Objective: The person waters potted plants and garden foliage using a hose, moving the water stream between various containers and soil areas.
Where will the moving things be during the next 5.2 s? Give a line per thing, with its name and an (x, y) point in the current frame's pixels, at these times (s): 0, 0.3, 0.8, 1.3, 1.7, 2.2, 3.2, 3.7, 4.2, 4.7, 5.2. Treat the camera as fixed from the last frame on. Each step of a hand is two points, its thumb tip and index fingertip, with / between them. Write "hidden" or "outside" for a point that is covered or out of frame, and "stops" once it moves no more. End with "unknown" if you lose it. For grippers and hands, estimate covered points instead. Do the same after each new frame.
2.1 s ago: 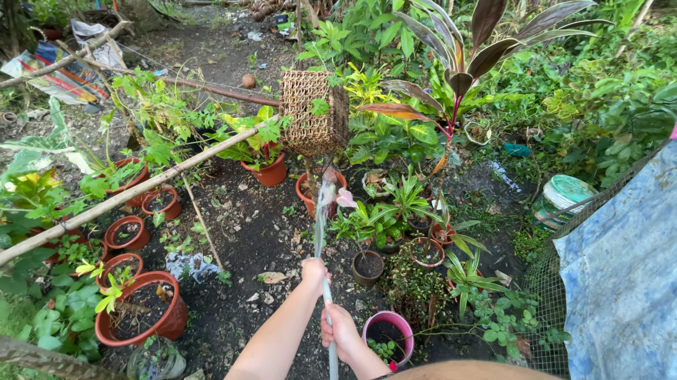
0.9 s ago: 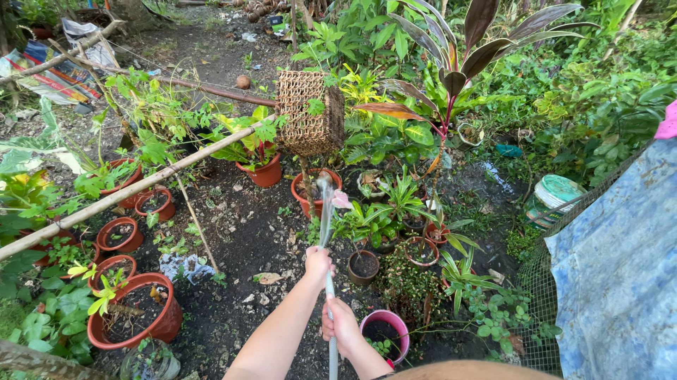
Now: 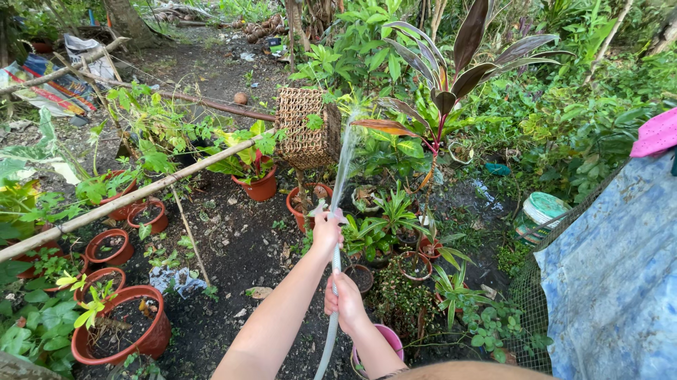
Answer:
light grey garden hose: (335, 269) (336, 269) (339, 273) (336, 235) (331, 208) (318, 193) (304, 233) (315, 238) (324, 242) (307, 216) (298, 201)
left hand: (339, 211)/(334, 216) (339, 214)/(335, 214) (343, 228)/(340, 224) (339, 186)/(335, 180) (336, 156)/(331, 149) (325, 138)/(322, 128) (316, 183)/(315, 177) (330, 190)/(329, 185) (340, 196)/(338, 191) (306, 165)/(302, 159) (299, 147)/(294, 142)
right hand: (338, 271)/(330, 285) (338, 269)/(330, 283) (341, 276)/(332, 290) (338, 236)/(330, 250) (333, 210)/(323, 226) (319, 194)/(309, 210) (301, 234)/(291, 248) (311, 241)/(300, 257) (318, 245)/(307, 260) (306, 218)/(298, 233) (298, 202)/(288, 218)

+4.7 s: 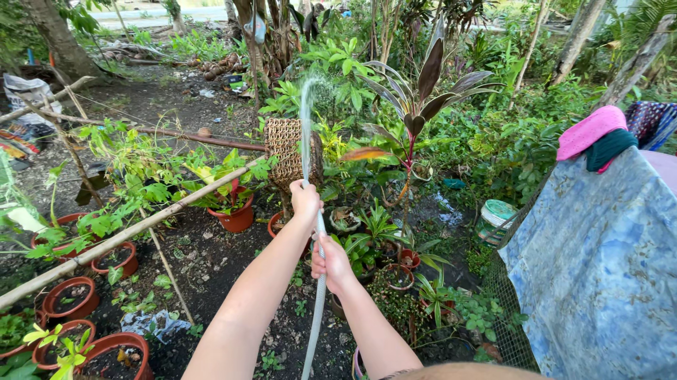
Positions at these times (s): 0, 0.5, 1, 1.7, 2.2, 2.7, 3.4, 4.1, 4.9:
light grey garden hose: (320, 232) (313, 220) (318, 211) (319, 211) (322, 219) (326, 226) (329, 227) (332, 232) (339, 238)
left hand: (312, 187)/(306, 182) (306, 172)/(300, 167) (313, 164)/(307, 158) (314, 165)/(308, 158) (319, 175)/(314, 169) (317, 184)/(312, 180) (317, 186)/(312, 183) (320, 190)/(314, 185) (328, 197)/(322, 193)
right hand: (323, 234)/(317, 248) (316, 219)/(308, 235) (322, 210)/(315, 226) (323, 212)/(316, 228) (327, 219)/(320, 236) (332, 226)/(325, 241) (335, 227)/(329, 242) (338, 231)/(331, 246) (345, 238)/(339, 252)

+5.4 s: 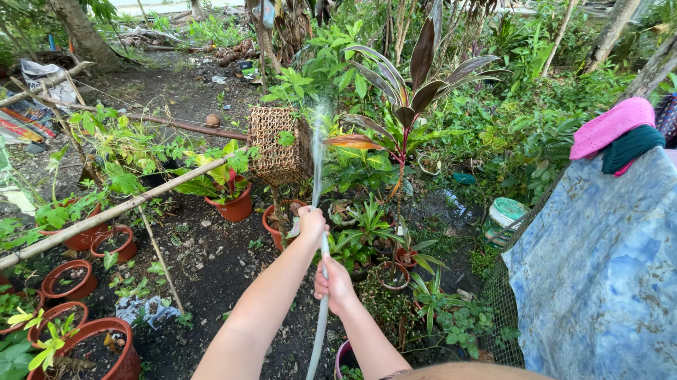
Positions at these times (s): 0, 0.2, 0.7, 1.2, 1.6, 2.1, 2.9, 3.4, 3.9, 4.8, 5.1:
light grey garden hose: (325, 253) (323, 259) (310, 276) (256, 299) (205, 327) (180, 341) (160, 349) (173, 363) (175, 337) stops
left hand: (319, 212)/(314, 208) (319, 219)/(314, 216) (304, 236)/(305, 238) (243, 262)/(244, 265) (193, 288)/(191, 293) (170, 300)/(169, 308) (157, 307)/(157, 315) (181, 314)/(181, 321) (184, 286)/(185, 292) stops
right hand: (328, 254)/(321, 269) (326, 260)/(320, 276) (310, 277)/(305, 292) (258, 304)/(258, 320) (207, 330)/(209, 349) (176, 343)/(178, 365) (142, 363)/outside (159, 377)/outside (158, 347)/(159, 367) stops

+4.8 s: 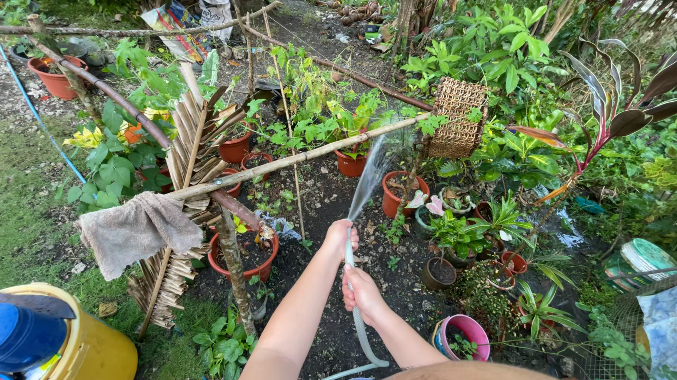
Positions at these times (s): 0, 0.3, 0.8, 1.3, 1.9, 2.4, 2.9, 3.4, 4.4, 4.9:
light grey garden hose: (349, 262) (349, 264) (348, 268) (349, 271) (354, 265) (371, 225) (371, 229) (370, 232) (404, 326) (362, 335)
left hand: (351, 221)/(350, 226) (351, 224)/(350, 227) (350, 227)/(350, 231) (352, 230)/(351, 234) (360, 218)/(360, 211) (380, 178)/(378, 171) (380, 180)/(378, 173) (380, 182)/(379, 176) (419, 285)/(415, 287) (370, 285)/(365, 286)
right hand: (349, 265)/(346, 282) (349, 267)/(346, 284) (347, 272)/(345, 289) (349, 276)/(346, 293) (353, 275)/(348, 292) (371, 234)/(364, 251) (370, 236)/(363, 253) (369, 238)/(363, 255) (404, 335)/(395, 349) (361, 345)/(354, 363)

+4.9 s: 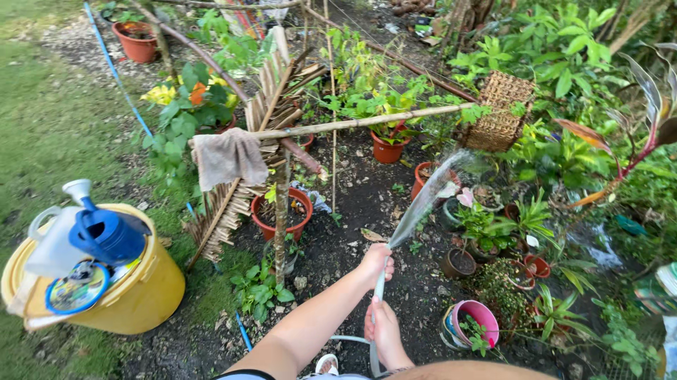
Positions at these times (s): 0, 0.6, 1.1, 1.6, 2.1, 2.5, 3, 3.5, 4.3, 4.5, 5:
light grey garden hose: (379, 291) (320, 306) (266, 327) (195, 344) (192, 300) (119, 286) outside outside outside outside outside
left hand: (391, 252)/(387, 252) (314, 266)/(310, 261) (255, 292)/(255, 295) (181, 312)/(184, 316) (108, 356)/(105, 357) outside outside outside outside outside outside
right hand: (378, 298)/(369, 313) (322, 316)/(318, 333) (267, 331)/(270, 352) (193, 348)/(199, 366) (185, 319)/(193, 328) (90, 317)/(107, 311) outside outside outside outside outside

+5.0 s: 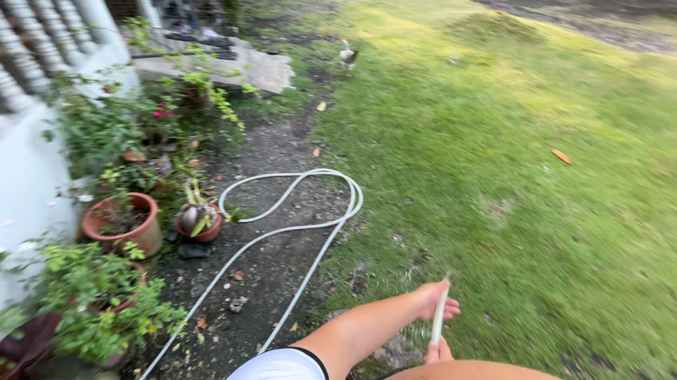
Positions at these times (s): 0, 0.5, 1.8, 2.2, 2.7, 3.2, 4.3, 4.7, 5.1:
light grey garden hose: (437, 325) (427, 332) (479, 298) (501, 371) outside (382, 359) (79, 340) (11, 284) outside
left hand: (448, 279)/(452, 286) (436, 300)/(443, 304) (413, 293)/(411, 299) outside outside outside (56, 321)/(59, 318) outside outside
right hand: (432, 336)/(435, 328) (441, 320)/(435, 319) (476, 310)/(485, 297) (491, 359)/(497, 347) (438, 351)/(444, 334) (362, 334)/(372, 316) (72, 356)/(72, 334) (7, 292)/(4, 277) outside

